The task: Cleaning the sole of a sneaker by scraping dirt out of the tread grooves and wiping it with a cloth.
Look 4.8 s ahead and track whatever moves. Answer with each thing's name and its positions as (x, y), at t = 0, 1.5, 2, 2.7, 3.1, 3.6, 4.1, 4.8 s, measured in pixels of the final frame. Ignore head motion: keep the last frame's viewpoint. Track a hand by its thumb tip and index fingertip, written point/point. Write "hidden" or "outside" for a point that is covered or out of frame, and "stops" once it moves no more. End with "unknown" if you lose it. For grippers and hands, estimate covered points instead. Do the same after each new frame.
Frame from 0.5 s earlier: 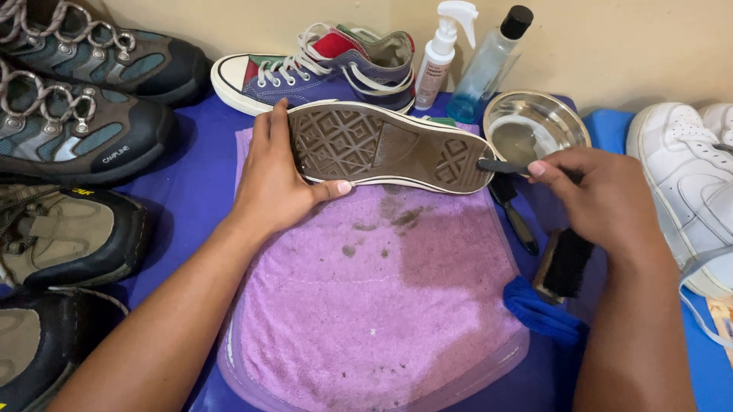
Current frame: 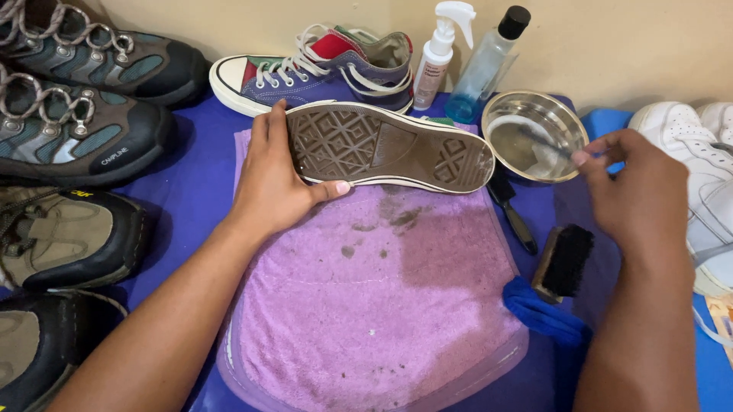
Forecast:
small dark toothbrush: (558, 149) (533, 169) (540, 160) (524, 165) (531, 164) (523, 170) (523, 169) (530, 165)
right hand: (580, 154)/(589, 153) (547, 167)/(548, 179) (553, 156)/(552, 172) (535, 162)/(536, 175) (545, 163)/(544, 178) (535, 168)/(536, 185) (537, 168)/(535, 184) (544, 164)/(543, 184)

